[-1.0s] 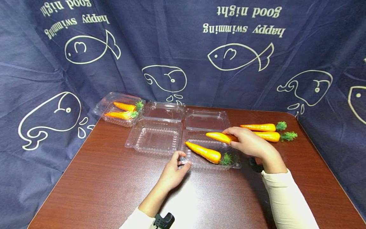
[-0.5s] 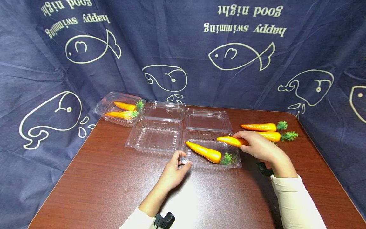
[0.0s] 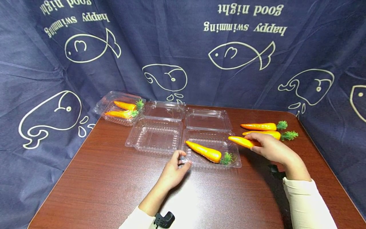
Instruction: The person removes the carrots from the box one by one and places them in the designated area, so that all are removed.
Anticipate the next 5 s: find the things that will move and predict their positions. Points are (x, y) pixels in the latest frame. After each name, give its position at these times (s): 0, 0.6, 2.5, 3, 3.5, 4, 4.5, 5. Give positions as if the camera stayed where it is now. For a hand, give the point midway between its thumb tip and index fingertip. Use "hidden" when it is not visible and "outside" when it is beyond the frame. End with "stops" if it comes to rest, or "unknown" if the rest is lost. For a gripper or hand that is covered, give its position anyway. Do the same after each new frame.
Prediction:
orange toy carrot: (246, 143) (258, 146) (260, 141) (260, 141) (270, 142) stops
right hand: (251, 145) (264, 147) (259, 139) (258, 138) unknown

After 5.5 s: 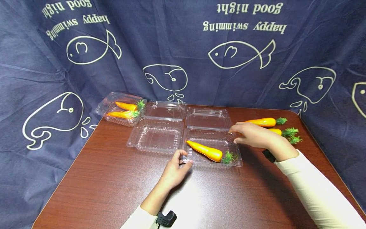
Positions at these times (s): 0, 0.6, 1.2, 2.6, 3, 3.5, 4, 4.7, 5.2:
orange toy carrot: (209, 152) (209, 152) (209, 152) (207, 152) (207, 151) (208, 147) (209, 143) (223, 138) (235, 140)
right hand: (235, 138) (225, 141) (215, 144) (206, 150) (207, 150) (207, 146) (210, 141) (224, 138) (236, 139)

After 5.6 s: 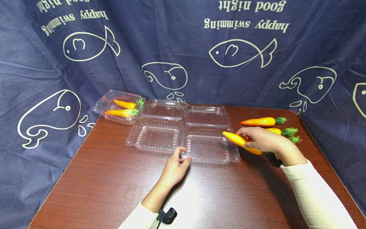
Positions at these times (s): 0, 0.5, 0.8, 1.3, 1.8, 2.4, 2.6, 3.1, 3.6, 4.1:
orange toy carrot: (244, 143) (254, 147) (259, 148) (263, 149) (266, 148) (266, 147) (266, 147) (264, 145) stops
right hand: (244, 143) (255, 145) (261, 149) (267, 150) (266, 147) (266, 147) (266, 145) stops

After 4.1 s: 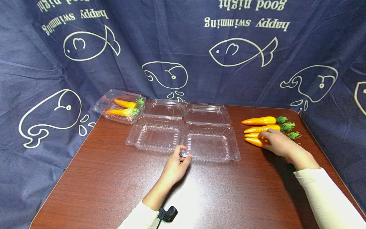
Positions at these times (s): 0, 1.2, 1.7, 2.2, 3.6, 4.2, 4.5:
orange toy carrot: (264, 144) (272, 146) stops
left hand: (192, 153) (193, 153) (192, 152) (192, 149) (191, 143) (187, 149) (188, 149)
right hand: (265, 142) (239, 141) (237, 143) (236, 140) (235, 136) stops

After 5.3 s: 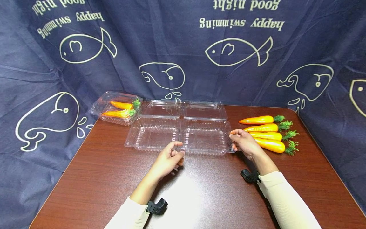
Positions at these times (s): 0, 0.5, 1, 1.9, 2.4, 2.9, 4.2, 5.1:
closed clear plastic box with two carrots: (116, 108) (116, 108) (116, 108) (115, 110) (112, 114) (109, 119) (103, 129) (96, 134)
left hand: (186, 149) (158, 132) (132, 106) (127, 112) (126, 116) (124, 122) (119, 133) (112, 139)

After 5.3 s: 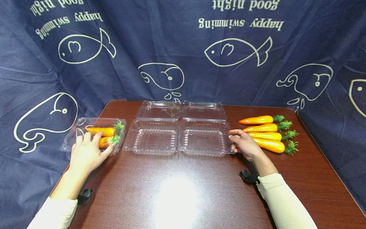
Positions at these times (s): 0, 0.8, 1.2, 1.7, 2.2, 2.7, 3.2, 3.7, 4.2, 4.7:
closed clear plastic box with two carrots: (94, 135) (94, 137) (94, 136) (94, 136) (92, 139) (90, 143) (87, 149) (84, 154) (82, 159) (82, 160)
left hand: (110, 141) (124, 139) (127, 137) (125, 136) (123, 139) (118, 145) (115, 150) (111, 153) (110, 159) (109, 160)

